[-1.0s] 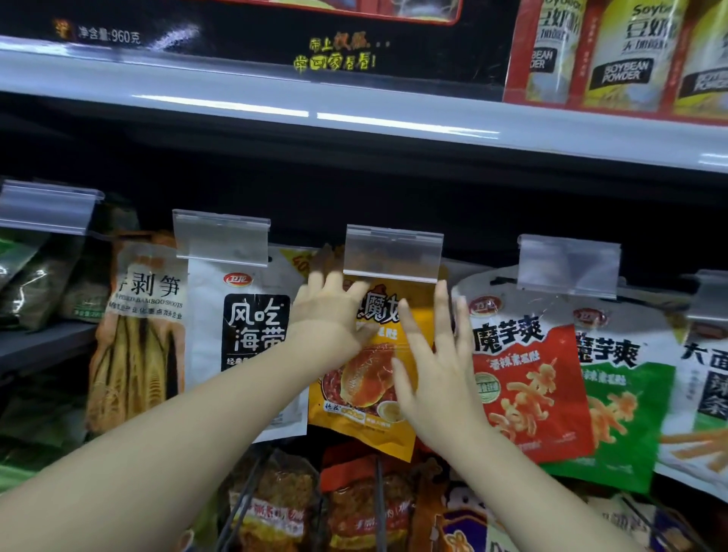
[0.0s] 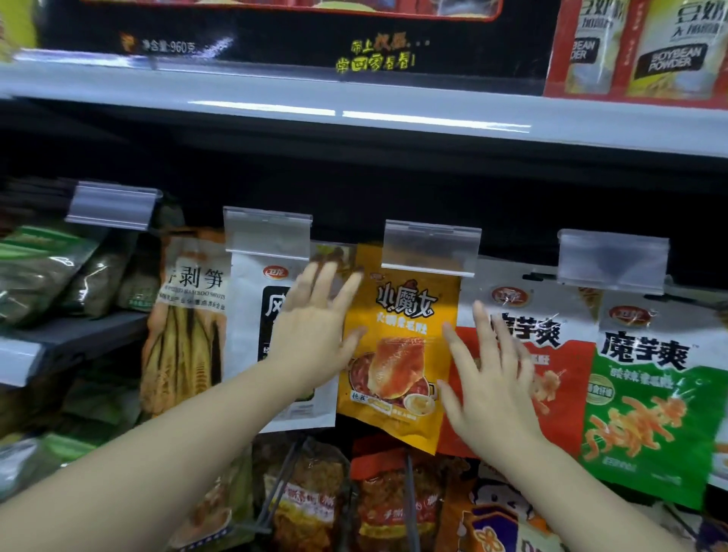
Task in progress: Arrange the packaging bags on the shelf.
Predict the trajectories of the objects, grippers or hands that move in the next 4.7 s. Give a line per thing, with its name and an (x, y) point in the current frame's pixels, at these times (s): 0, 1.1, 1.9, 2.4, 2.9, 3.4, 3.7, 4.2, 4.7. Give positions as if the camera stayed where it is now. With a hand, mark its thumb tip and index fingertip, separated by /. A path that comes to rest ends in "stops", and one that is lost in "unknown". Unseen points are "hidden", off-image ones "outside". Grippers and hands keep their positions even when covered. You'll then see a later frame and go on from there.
yellow konjac snack bag: (395, 347) (373, 332) (373, 332) (386, 330) (390, 341) stops
red and white konjac snack bag: (523, 364) (523, 364) (523, 364) (523, 364) (502, 365) (511, 378) (507, 377) (524, 366) (524, 366)
green and white konjac snack bag: (651, 393) (651, 393) (651, 393) (651, 393) (651, 393) (651, 393) (651, 393) (634, 392) (625, 391)
left hand: (367, 319)/(354, 265) (312, 320)/(291, 251) (272, 343)/(250, 295) (253, 369)/(270, 322) (450, 418)/(450, 346) (541, 336)/(508, 277) (532, 336)/(504, 280) (649, 364)/(661, 301) (662, 363)/(648, 312)
right hand: (441, 388)/(451, 328) (298, 301)/(309, 270) (309, 354)/(313, 296) (339, 389)/(347, 339) (499, 414)/(515, 357) (546, 333)/(562, 276) (546, 336)/(560, 285) (674, 379)/(702, 329) (683, 367)/(685, 331)

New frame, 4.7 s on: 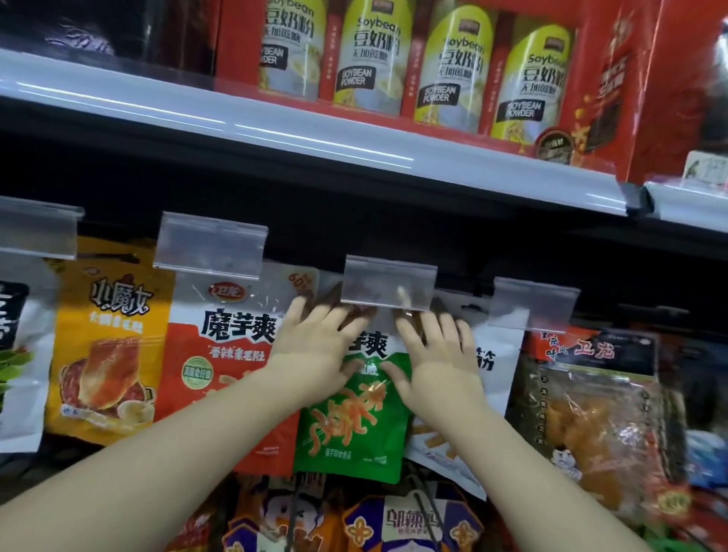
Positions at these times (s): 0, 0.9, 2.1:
white spicy strip snack bag: (466, 393) (453, 387) (459, 377)
left hand: (368, 354)/(369, 308) (460, 360)/(457, 311) (394, 379)/(399, 326)
right hand: (387, 358)/(405, 325) (464, 376)/(495, 355) (437, 398)/(443, 351)

